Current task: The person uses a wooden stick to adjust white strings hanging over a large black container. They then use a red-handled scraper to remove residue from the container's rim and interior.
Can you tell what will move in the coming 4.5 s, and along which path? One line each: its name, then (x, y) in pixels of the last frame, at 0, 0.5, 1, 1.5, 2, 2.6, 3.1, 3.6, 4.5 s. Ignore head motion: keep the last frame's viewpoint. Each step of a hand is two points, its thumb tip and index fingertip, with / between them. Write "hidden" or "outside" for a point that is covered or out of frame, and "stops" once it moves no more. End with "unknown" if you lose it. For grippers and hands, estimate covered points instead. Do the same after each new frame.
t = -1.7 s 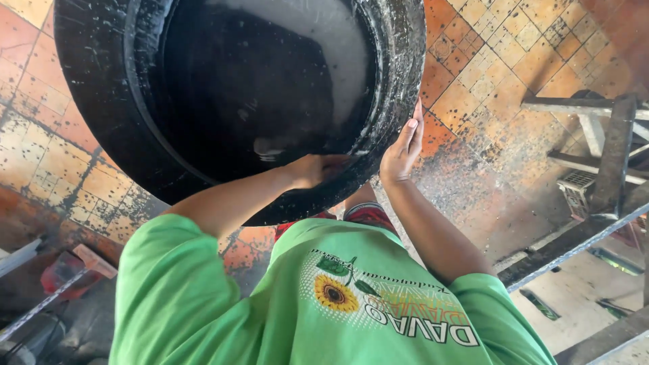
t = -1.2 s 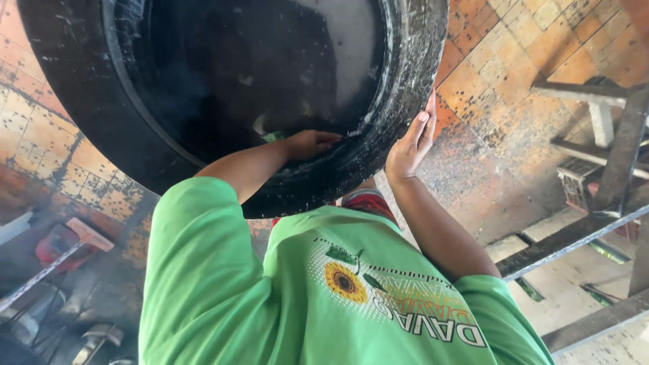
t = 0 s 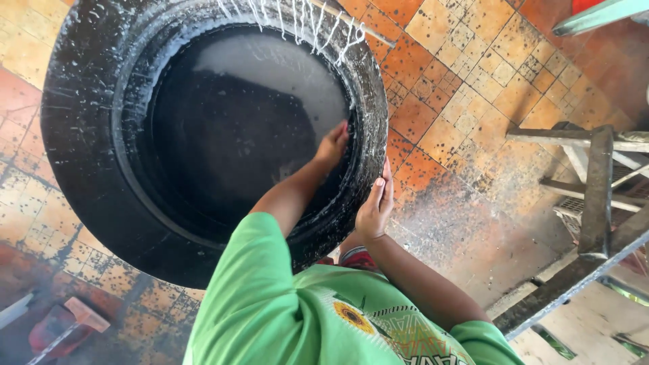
red-handled scraper: (347, 126) (339, 91) (321, 208) (336, 172) (342, 111) (337, 124) (339, 95) (339, 105) (292, 209)
left hand: (348, 132)/(346, 121) (343, 104)/(339, 95) (314, 207)/(324, 201) (331, 179)/(337, 166) (343, 120)/(343, 110) (341, 129)/(341, 127) (339, 105)/(340, 103) (338, 110)/(343, 112) (297, 220)/(295, 213)
right hand: (381, 178)/(390, 163) (381, 177)/(390, 163) (383, 180)/(390, 165) (380, 179)/(387, 165) (383, 179)/(390, 166) (382, 181)/(388, 167) (384, 179)/(390, 166) (385, 180)/(392, 166) (398, 190)/(401, 174)

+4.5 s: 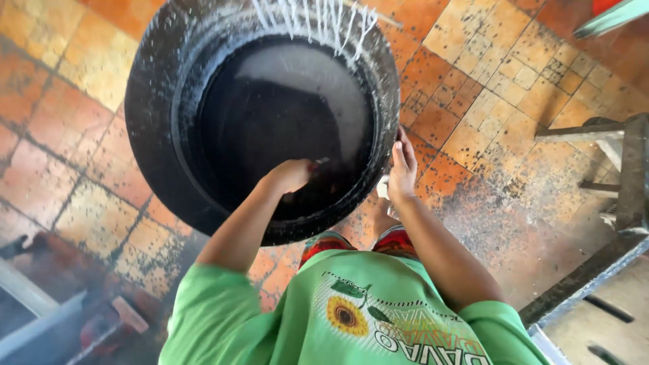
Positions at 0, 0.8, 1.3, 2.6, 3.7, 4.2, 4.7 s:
red-handled scraper: (312, 165) (357, 109) (326, 40) outside (376, 206) (387, 194) (394, 194)
wooden stick with white strings: (322, 7) (322, 7) (322, 7) (322, 7) (368, 102) (389, 102) (395, 92)
left hand: (316, 174)/(315, 171) (366, 125)/(348, 109) (352, 49)/(341, 39) outside (386, 188)/(379, 186) (390, 178)/(384, 174) (405, 181)/(379, 179)
right hand: (407, 142)/(410, 129) (501, 146)/(495, 138) outside/(528, 2) outside outside outside outside

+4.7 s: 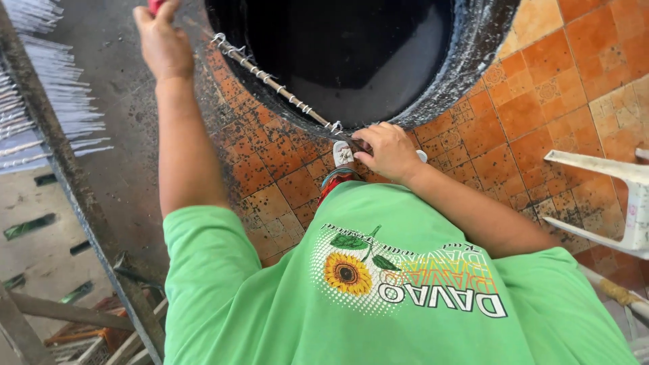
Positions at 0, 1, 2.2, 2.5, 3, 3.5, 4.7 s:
red-handled scraper: (155, 5) (399, 92) (420, 84) (436, 81) (455, 65) outside (444, 65)
wooden stick with white strings: (280, 89) (268, 70) stops
left hand: (172, 33)/(181, 1) (396, 93)/(404, 91) (413, 88)/(418, 85) (426, 87)/(434, 79) (446, 75)/(455, 64) (490, 8)/outside (447, 64)/(451, 55)
right hand: (358, 154)/(356, 137) (445, 89)/(508, 20) (444, 94)/(505, 29) (444, 93)/(505, 27) (442, 95)/(507, 28) (442, 93)/(502, 31) (526, 13)/outside

